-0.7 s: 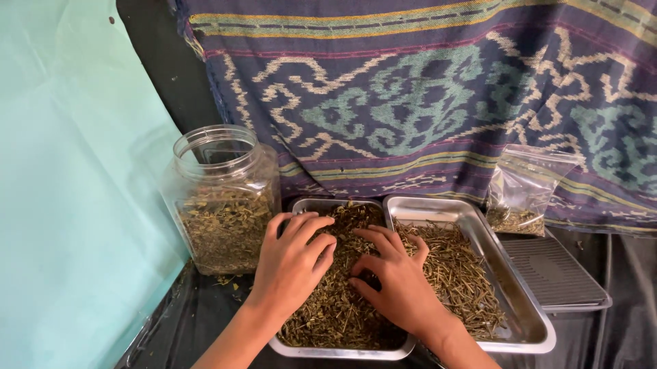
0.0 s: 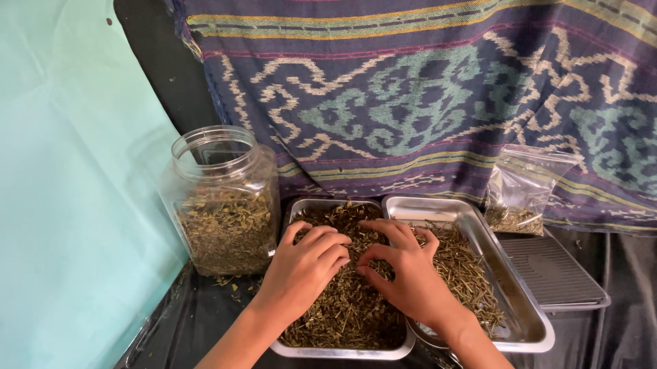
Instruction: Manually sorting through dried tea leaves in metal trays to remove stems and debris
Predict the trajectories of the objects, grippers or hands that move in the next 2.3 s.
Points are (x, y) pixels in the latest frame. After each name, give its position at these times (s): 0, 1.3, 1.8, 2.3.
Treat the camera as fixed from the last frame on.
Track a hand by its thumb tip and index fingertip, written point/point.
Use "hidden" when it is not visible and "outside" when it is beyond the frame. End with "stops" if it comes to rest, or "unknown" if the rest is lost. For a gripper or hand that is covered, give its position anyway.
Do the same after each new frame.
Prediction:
small dried tea stem: (357, 269) (376, 253) hidden hidden
left hand: (343, 259)/(345, 254) (324, 238)/(323, 236) (327, 243)/(325, 242) (328, 243)/(325, 242)
right hand: (361, 270)/(362, 271) (380, 261)/(381, 257) (375, 315)/(368, 300) (352, 295)/(355, 293)

